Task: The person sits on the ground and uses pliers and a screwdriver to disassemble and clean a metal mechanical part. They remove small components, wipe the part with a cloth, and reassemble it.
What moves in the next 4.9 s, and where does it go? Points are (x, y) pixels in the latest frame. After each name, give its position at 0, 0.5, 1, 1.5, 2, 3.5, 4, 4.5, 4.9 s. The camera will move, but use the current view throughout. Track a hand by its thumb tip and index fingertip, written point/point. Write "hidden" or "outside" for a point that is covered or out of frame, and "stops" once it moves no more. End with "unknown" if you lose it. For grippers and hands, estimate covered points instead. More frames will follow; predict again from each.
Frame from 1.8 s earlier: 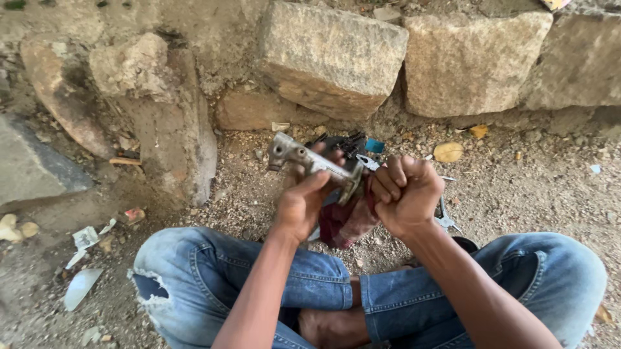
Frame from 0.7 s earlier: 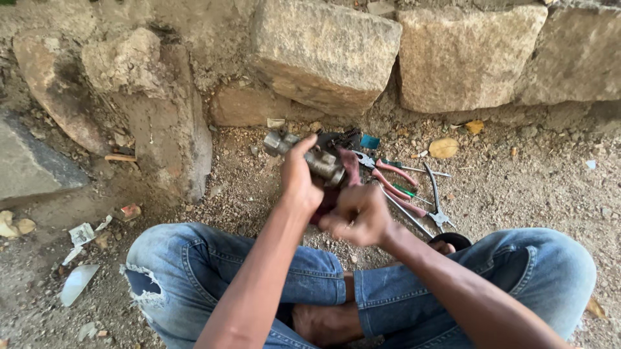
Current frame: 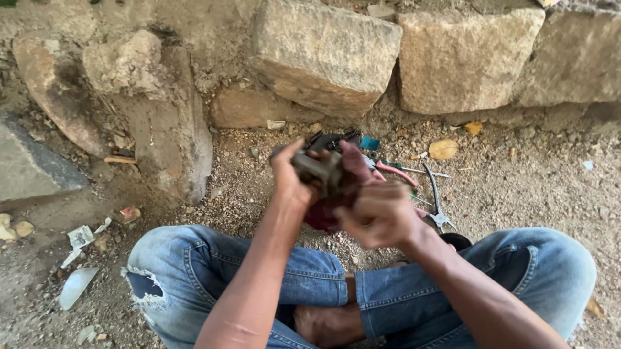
grey metal master cylinder body: (310, 168) (279, 171) (290, 172) (296, 182) (296, 183) (291, 183) (288, 180) (284, 186) (301, 184)
dark red cloth rag: (342, 192) (341, 203) (333, 213) (355, 210) (355, 210) (355, 210) (355, 210) (355, 210) (339, 205)
left hand: (298, 140)/(304, 150) (256, 141)/(283, 152) (266, 148)/(279, 152) (282, 160)/(287, 164) (282, 166)/(290, 174) (273, 160)/(283, 162) (270, 157)/(279, 162) (275, 155)/(290, 160) (288, 157)/(300, 164)
right hand: (353, 213)/(368, 223) (395, 164)/(407, 166) (357, 207)/(358, 188) (328, 218)/(329, 213) (333, 198)/(333, 175) (394, 170)/(401, 175) (410, 199)/(409, 191) (393, 213)/(388, 209) (375, 213)/(366, 205)

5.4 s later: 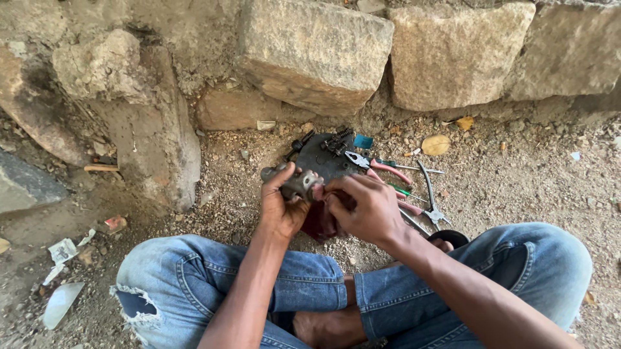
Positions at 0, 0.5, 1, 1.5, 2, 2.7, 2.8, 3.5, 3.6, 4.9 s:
grey metal master cylinder body: (293, 181) (294, 182) (282, 178) (285, 178) (287, 176) (282, 177) (279, 176) (278, 178) (278, 178) (264, 178)
long green-handled screwdriver: (406, 167) (406, 167) (406, 167) (399, 165) (400, 166) (402, 160) (401, 158) (365, 171) (361, 173) (353, 190)
left hand: (290, 167)/(295, 170) (303, 176)/(302, 175) (280, 170)/(280, 165) (284, 171)/(286, 167) (286, 170)/(289, 167) (283, 167)/(279, 168) (280, 169)/(275, 170) (281, 172)/(275, 173) (281, 171)/(275, 173) (272, 169)/(267, 167)
right hand: (332, 198)/(330, 187) (329, 201)/(337, 194) (379, 146)/(372, 143) (371, 166)/(373, 158) (389, 166)/(389, 163) (430, 145)/(432, 141) (432, 140)/(434, 137) (393, 162)/(399, 162) (388, 165)/(395, 165) (379, 194)/(388, 194)

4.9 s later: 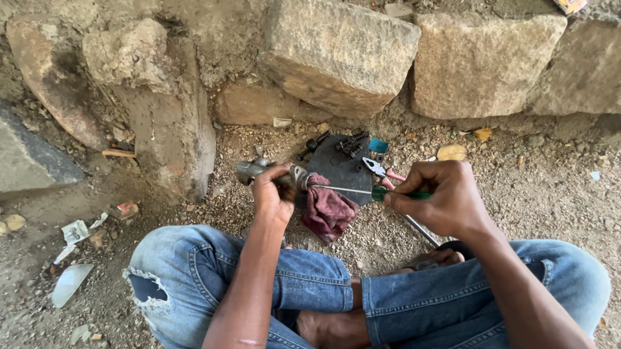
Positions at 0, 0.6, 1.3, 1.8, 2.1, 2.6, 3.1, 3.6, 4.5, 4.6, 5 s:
grey metal master cylinder body: (276, 174) (288, 178) (273, 170) (278, 175) (286, 177) (277, 173) (267, 174) (265, 176) (270, 167) (269, 169) (277, 159)
dark red cloth rag: (328, 208) (329, 214) (319, 201) (324, 202) (323, 207) (319, 201) (308, 198) (313, 201) (310, 197) (312, 199) (315, 182)
long green-handled screwdriver: (371, 193) (346, 197) (381, 185) (361, 194) (335, 198) (353, 202) (360, 202) (350, 212) (334, 209) (333, 214) (331, 208)
left hand: (285, 167)/(280, 164) (302, 168)/(297, 166) (272, 165)/(274, 162) (285, 167)/(285, 163) (295, 170)/(297, 168) (284, 164)/(280, 160) (272, 159)/(268, 160) (276, 164)/(277, 163) (277, 157)/(278, 154) (270, 152)/(272, 150) (279, 144)/(282, 141)
right hand: (392, 199)/(402, 200) (365, 206)/(373, 211) (403, 186)/(415, 185) (382, 200)/(389, 202) (351, 208)/(356, 209) (372, 213)/(378, 214) (382, 210)/(391, 212) (371, 220)/(380, 225) (328, 225)/(334, 185) (319, 230)/(329, 181) (326, 210)/(323, 194)

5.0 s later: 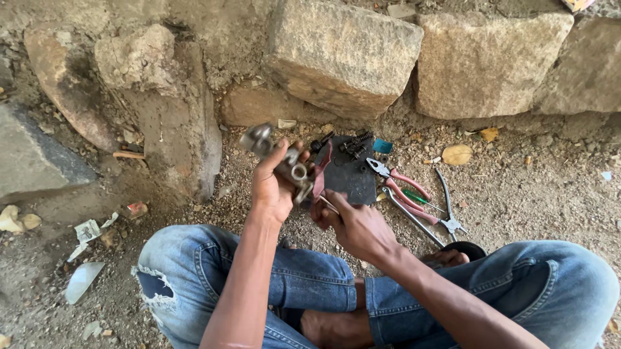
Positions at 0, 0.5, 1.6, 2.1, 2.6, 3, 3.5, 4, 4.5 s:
grey metal master cylinder body: (281, 160) (273, 170) (294, 170) (304, 157) (288, 167) (305, 156) (285, 151) (294, 150) (297, 152)
dark red cloth rag: (319, 182) (314, 200) (338, 187) (355, 182) (326, 211) (351, 178) (319, 214) (332, 195) (347, 180)
long green-handled screwdriver: (335, 208) (331, 214) hidden hidden (348, 238) (348, 233) (347, 226) (355, 214) (354, 215)
left hand: (283, 145)/(287, 142) (276, 154)/(278, 157) (300, 143)/(290, 151) (300, 139)/(297, 149) (291, 155)/(290, 145) (313, 129)/(308, 137) (283, 150)/(293, 122) (307, 140)/(306, 142) (310, 126)/(301, 137)
right hand: (330, 211)/(328, 195) (327, 217)/(326, 208) (338, 204)/(336, 213) (348, 195)/(341, 205) (331, 217)/(330, 233) (351, 198)/(362, 205) (335, 201)/(335, 218) (336, 189)/(334, 206) (339, 191)/(334, 199)

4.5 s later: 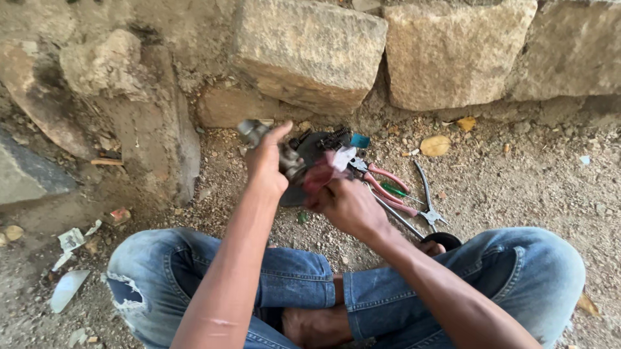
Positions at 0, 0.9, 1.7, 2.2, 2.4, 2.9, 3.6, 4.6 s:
grey metal master cylinder body: (277, 151) (277, 141) (240, 157) (248, 160) (250, 162) (258, 169) (255, 168) (298, 178)
dark red cloth rag: (325, 176) (310, 202) (330, 194) (329, 195) (328, 192) (326, 174) (332, 193) (340, 182)
long green-handled screwdriver: (334, 211) (331, 213) (373, 213) (367, 215) (366, 214) (363, 205) (378, 203) (396, 153)
left hand: (287, 124)/(280, 135) (282, 133)/(285, 121) (222, 134)/(227, 137) (227, 137)/(238, 137) (229, 141)/(241, 140) (241, 151)/(262, 151) (238, 147)/(249, 150) (297, 168)/(308, 166)
right hand: (317, 187)/(313, 196) (323, 190)/(322, 205) (357, 190)/(357, 208) (351, 193)/(350, 213) (352, 190)/(347, 210) (351, 174)/(349, 198) (364, 209)/(364, 214) (365, 155)/(360, 153)

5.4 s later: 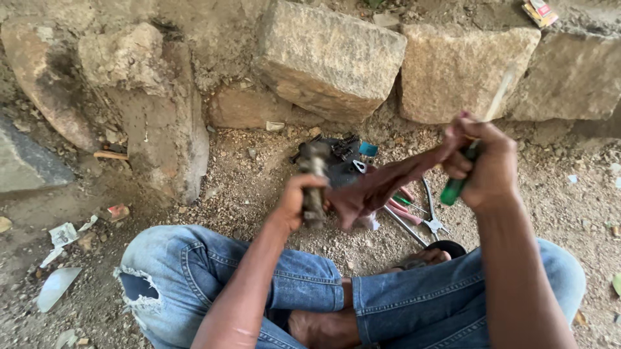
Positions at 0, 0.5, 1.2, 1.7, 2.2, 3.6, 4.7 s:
grey metal master cylinder body: (313, 183) (278, 165) (290, 176) (296, 173) (306, 166) (294, 165) (297, 165)
dark red cloth rag: (390, 180) (403, 179) (380, 208) (344, 219) (346, 223) (348, 194) (351, 190)
long green-handled screwdriver: (478, 139) (519, 137) (399, 177) (357, 186) (357, 185) hidden hidden
left hand: (322, 180)/(328, 177) (280, 166)/(292, 158) (291, 158)/(294, 160) (302, 163)/(302, 160) (327, 188)/(323, 170) (317, 184)/(301, 157) (323, 185)/(303, 162)
right hand: (464, 125)/(458, 129) (530, 142)/(525, 151) (374, 188)/(368, 189) (327, 190)/(333, 186) (333, 191)/(340, 192) (344, 208)/(334, 191) (334, 198)/(341, 198)

